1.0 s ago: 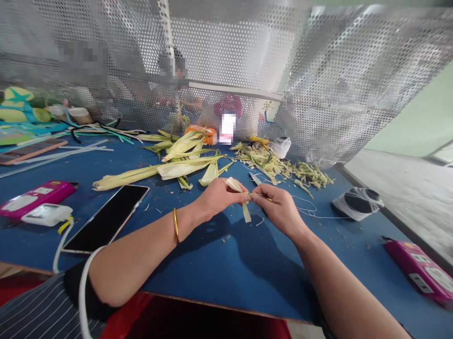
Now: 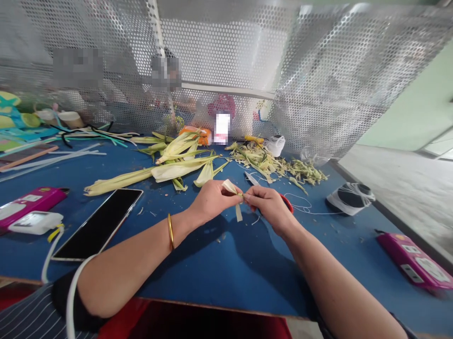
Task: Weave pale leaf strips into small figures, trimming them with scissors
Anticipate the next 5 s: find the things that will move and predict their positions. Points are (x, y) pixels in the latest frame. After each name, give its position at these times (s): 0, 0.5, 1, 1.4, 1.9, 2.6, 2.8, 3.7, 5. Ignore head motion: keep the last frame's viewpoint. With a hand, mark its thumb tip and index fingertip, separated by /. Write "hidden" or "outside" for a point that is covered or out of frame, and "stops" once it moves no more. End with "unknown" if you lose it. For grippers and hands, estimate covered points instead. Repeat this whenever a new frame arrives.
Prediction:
pale woven leaf figure: (237, 196) (236, 195) (231, 193) (233, 195) (233, 197) (233, 201) (233, 201) (245, 220) (226, 193)
red and yellow scissors: (268, 191) (268, 191) (263, 193) (260, 216) (257, 215) (257, 215) (257, 215) (257, 215) (303, 250)
thin white thread: (301, 202) (301, 202) (301, 202) (301, 202) (276, 196) (276, 199) (273, 201) (275, 208) (253, 202)
left hand: (245, 199)/(243, 197) (240, 195)/(239, 196) (238, 187)/(237, 192) (240, 189)/(239, 195) (240, 193)/(240, 199) (241, 196)/(242, 201) (241, 195)/(242, 202) (252, 213)/(256, 215) (231, 186)/(230, 186)
right hand: (242, 195)/(247, 205) (248, 186)/(249, 197) (280, 209)/(277, 203) (278, 219)/(277, 219) (275, 193)/(276, 195) (280, 194)/(280, 196) (275, 196)/(276, 198) (255, 222)/(265, 226) (312, 245)/(292, 250)

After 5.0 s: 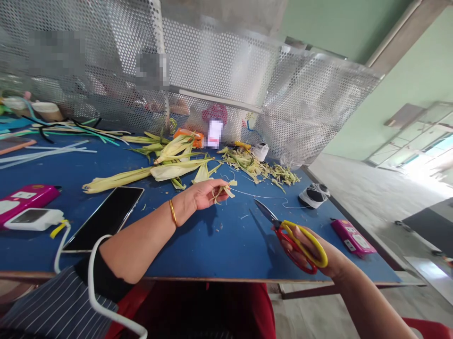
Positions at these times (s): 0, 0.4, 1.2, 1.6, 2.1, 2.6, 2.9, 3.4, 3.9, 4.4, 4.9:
pale woven leaf figure: (223, 190) (224, 190) (225, 189) (228, 193) (229, 193) (231, 197) (233, 196) (232, 198) (229, 193) (235, 201) (240, 202)
red and yellow scissors: (283, 229) (278, 222) (272, 212) (279, 211) stops
thin white thread: (249, 195) (247, 194) (239, 190) (241, 189) (243, 189) (238, 192) (240, 192) (239, 195) (239, 192) hidden hidden
left hand: (228, 185)/(227, 185) (228, 185)/(228, 185) (230, 183)/(229, 185) (234, 188)/(233, 191) (234, 187)/(233, 191) (240, 193)/(237, 198) (242, 193)/(239, 195) (238, 198)/(238, 200) (233, 189)/(232, 193) (244, 203)/(239, 205) (242, 202)/(241, 203)
right hand: (289, 226)/(275, 233) (280, 213)/(267, 222) (273, 218)/(276, 212) (231, 194)/(229, 194) (243, 189)/(242, 191) (238, 191)/(238, 195) (241, 190)/(241, 195) (238, 193)/(242, 198) (241, 193)/(240, 201) (242, 193)/(239, 200) (238, 190)/(241, 200)

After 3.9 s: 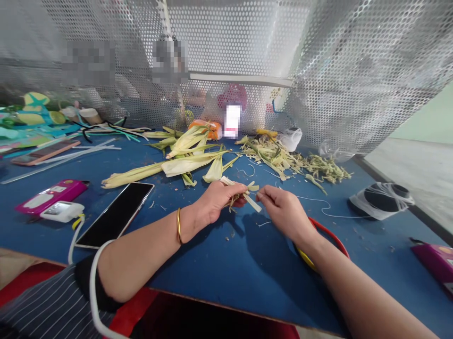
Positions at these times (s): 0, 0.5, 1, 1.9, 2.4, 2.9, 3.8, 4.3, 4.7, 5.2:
pale woven leaf figure: (243, 193) (249, 204) (255, 206) (251, 200) (246, 203) (255, 210) (240, 188) (253, 206) (257, 209) (243, 189)
left hand: (248, 188)/(247, 193) (261, 208)/(254, 210) (258, 207)/(257, 207) (256, 203)/(256, 202) (254, 198)/(248, 201) (260, 214)/(259, 215) (250, 187)/(245, 187) (260, 211)/(257, 207) (258, 210)/(263, 204) (248, 189)/(248, 188)

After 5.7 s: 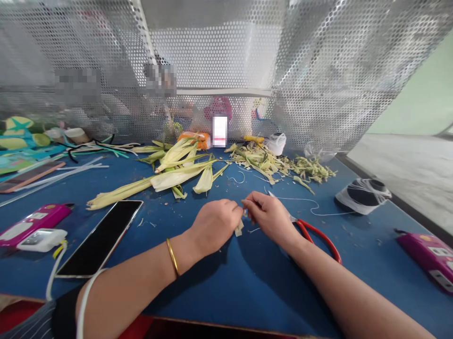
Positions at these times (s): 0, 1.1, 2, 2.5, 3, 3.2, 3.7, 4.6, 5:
pale woven leaf figure: (239, 226) (234, 231) (234, 231) (235, 231) (234, 232) (233, 232) (233, 233) (229, 237) (228, 239)
left hand: (237, 217)/(238, 221) (229, 230)/(231, 227) (229, 228)/(229, 233) (234, 229)/(229, 233) (230, 227)/(228, 232) (226, 219)/(227, 224) (218, 226)/(225, 229) (226, 222)/(230, 226) (227, 223)/(230, 227)
right hand: (244, 200)/(247, 213) (238, 216)/(241, 225) (237, 222)/(237, 230) (238, 222)/(237, 231) (238, 221)/(239, 231) (238, 221)/(238, 230) (239, 223)/(237, 230) (239, 221)/(234, 228) (231, 215)/(235, 216)

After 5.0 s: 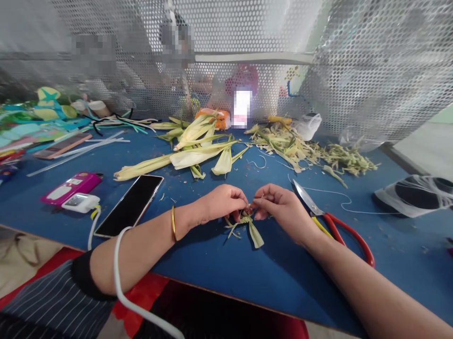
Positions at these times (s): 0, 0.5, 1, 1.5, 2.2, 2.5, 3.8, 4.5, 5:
left hand: (247, 207)/(249, 211) (247, 203)/(250, 207) (253, 208)/(252, 210) (253, 200)/(250, 204) (254, 213)/(252, 217) (254, 217)/(254, 222) (249, 207)/(251, 207) (248, 201)/(257, 201) (242, 199)/(251, 202)
right hand: (252, 199)/(255, 201) (246, 206)/(252, 214) (248, 200)/(253, 207) (253, 198)/(252, 202) (254, 198)/(262, 207) (249, 196)/(254, 200) (257, 203)/(251, 195) (255, 206)/(252, 206) (263, 213)/(260, 215)

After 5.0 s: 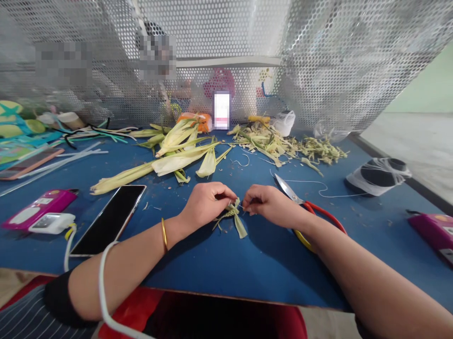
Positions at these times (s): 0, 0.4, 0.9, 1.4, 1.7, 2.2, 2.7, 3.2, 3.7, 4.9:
thin white thread: (241, 204) (238, 202) (233, 198) (235, 202) (236, 205) (239, 200) (237, 200) (236, 200) (234, 203) hidden
left hand: (227, 199)/(236, 201) (227, 198)/(232, 196) (233, 190)/(229, 194) (235, 196)/(231, 202) (237, 201)/(233, 199) (238, 207)/(239, 207) (242, 202)/(235, 204) (239, 199)/(236, 199) (238, 198)/(238, 199) (231, 199)/(238, 196)
right hand: (249, 209)/(246, 212) (252, 208)/(246, 213) (238, 209)/(238, 212) (239, 208)/(241, 213) (238, 202)/(240, 205) (237, 194)/(238, 194) (239, 201)/(239, 206) (237, 202)/(241, 207) (237, 203)/(237, 208) (243, 201)/(235, 199)

